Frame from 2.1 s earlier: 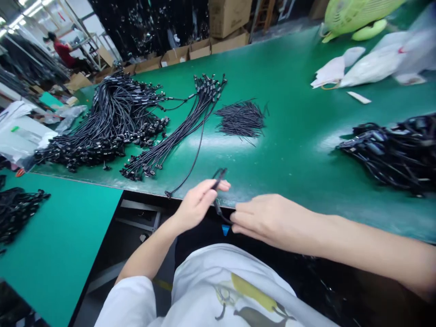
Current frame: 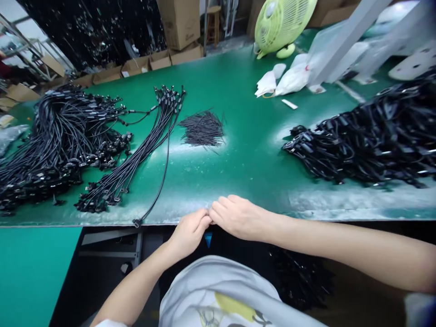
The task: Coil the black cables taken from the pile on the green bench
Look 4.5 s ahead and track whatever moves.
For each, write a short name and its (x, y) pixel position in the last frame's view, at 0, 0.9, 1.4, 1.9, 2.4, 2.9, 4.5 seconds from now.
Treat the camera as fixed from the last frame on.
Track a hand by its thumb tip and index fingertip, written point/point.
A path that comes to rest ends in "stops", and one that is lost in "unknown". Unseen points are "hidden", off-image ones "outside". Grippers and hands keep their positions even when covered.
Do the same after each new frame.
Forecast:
black cable with plugs: (208, 214) (195, 188) (195, 186) (196, 203) (185, 195) (192, 211) (213, 202)
black twist tie: hidden (226, 120) (190, 191) (187, 193) (185, 195) (191, 207) hidden
left hand: (209, 215)/(207, 227) (192, 191)/(197, 200) (192, 191)/(197, 181) (198, 208)/(199, 211) (182, 196)/(194, 186) (189, 203)/(201, 203) (219, 198)/(222, 203)
right hand: (216, 213)/(222, 217) (229, 122)/(228, 124) (200, 198)/(200, 201) (200, 216)/(198, 208) (187, 200)/(195, 205) (193, 207)/(201, 217) (219, 171)/(205, 173)

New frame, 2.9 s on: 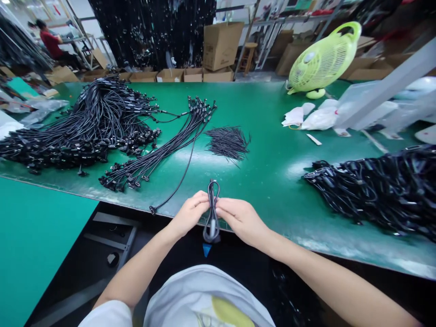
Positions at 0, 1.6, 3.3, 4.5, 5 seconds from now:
black cable with plugs: (213, 211) (236, 207) hidden hidden hidden
black cable with plugs: hidden hidden (169, 144) (171, 94) (197, 183)
left hand: (211, 203)/(222, 206) (244, 204)/(242, 210) (156, 155)/(155, 154) (94, 153)/(101, 165) (202, 201)/(208, 203)
right hand: (217, 206)/(221, 218) (249, 179)/(232, 179) (250, 164)/(250, 162) unknown

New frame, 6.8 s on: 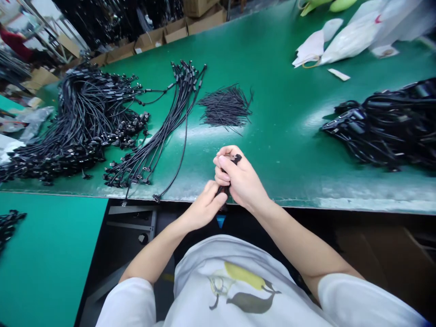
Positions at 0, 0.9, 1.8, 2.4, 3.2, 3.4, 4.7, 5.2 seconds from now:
black cable with plugs: (227, 180) (222, 189) (228, 180) (209, 167) (224, 195) (225, 193) (221, 172) (219, 173)
black twist tie: hidden hidden (251, 94) (240, 137) hidden hidden (219, 175) hidden
left hand: (228, 195)/(233, 188) (224, 189)/(224, 201) (220, 183)/(222, 194) (210, 168)/(215, 169) (229, 196)/(223, 200) (228, 195)/(229, 197) (221, 182)/(226, 169) (217, 168)/(223, 182)
right hand: (216, 157)/(221, 156) (226, 184)/(218, 173) (248, 96)/(256, 102) (241, 139)/(244, 141) (230, 202)/(231, 194) (228, 192)/(234, 193) (221, 174)/(231, 185) (226, 171)/(222, 163)

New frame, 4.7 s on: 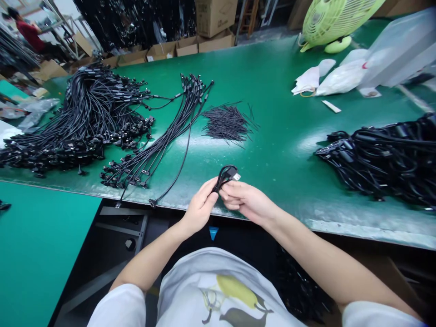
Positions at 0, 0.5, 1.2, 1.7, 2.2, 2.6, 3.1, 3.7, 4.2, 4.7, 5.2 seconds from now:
black cable with plugs: (221, 183) (218, 184) outside hidden hidden hidden hidden hidden hidden hidden hidden
black cable with plugs: (188, 145) (188, 145) (187, 142) (193, 141) (186, 123) (185, 179) (168, 164) (207, 187) (209, 197) (195, 177) (213, 178)
left hand: (220, 194)/(225, 182) (217, 179)/(221, 193) (170, 194)/(172, 188) (181, 193)/(185, 192) (129, 194)/(134, 206) (159, 188)/(169, 185) (130, 176)/(138, 170) (194, 190)/(207, 200) (200, 195)/(206, 205) (183, 183)/(190, 181) (176, 179)/(181, 178)
right hand: (220, 186)/(229, 197) (226, 183)/(222, 174) outside (206, 170)/(195, 157) (196, 17)/(199, 32) (210, 187)/(217, 191) (239, 179)/(235, 175) (210, 176)/(211, 184) (210, 184)/(203, 180) (216, 196)/(207, 193) (265, 181)/(258, 181)

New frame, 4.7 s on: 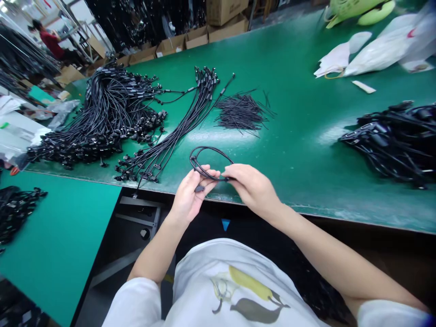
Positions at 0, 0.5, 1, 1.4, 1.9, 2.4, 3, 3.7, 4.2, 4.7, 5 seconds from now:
black cable with plugs: (208, 165) (227, 165) (224, 187) (225, 175) (201, 176) (183, 170) (221, 183) (217, 173) (218, 172) (225, 188) (230, 187)
left hand: (198, 167)/(205, 166) (191, 164)/(196, 163) (199, 171)/(209, 173) (178, 172)/(185, 177) (199, 188)/(210, 185) (143, 169)/(156, 163) (219, 196)/(227, 198) (200, 166)/(207, 174) (204, 167)/(210, 183) (229, 193)/(230, 199) (236, 207)/(240, 195)
right hand: (231, 180)/(221, 177) (283, 165)/(275, 166) (311, 218)/(283, 182) (223, 164)/(217, 166) unknown

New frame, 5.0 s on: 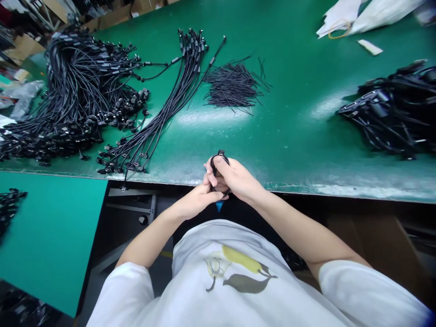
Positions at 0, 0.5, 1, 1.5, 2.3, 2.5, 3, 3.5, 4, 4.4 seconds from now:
black cable with plugs: (221, 174) (226, 181) (228, 174) (244, 182) (234, 176) (231, 170) (205, 141) (214, 153) (209, 171) (216, 181)
black twist tie: hidden hidden hidden hidden hidden hidden (236, 104) (211, 160) hidden hidden
left hand: (228, 194)/(232, 182) (226, 186)/(241, 193) (231, 171)/(234, 185) (246, 179)/(249, 188) (232, 177)/(229, 186) (230, 169)/(230, 177) (207, 141)/(210, 152) (211, 159)/(218, 153) (212, 174)/(211, 153) (223, 173)/(232, 165)
right hand: (213, 155)/(209, 173) (219, 157)/(218, 175) (234, 144)/(233, 169) (241, 131)/(241, 143) (243, 175)/(244, 179) (238, 171)/(241, 174) (240, 103)/(239, 105) (219, 166)/(218, 169) (222, 177)/(221, 174) (228, 168)/(232, 173)

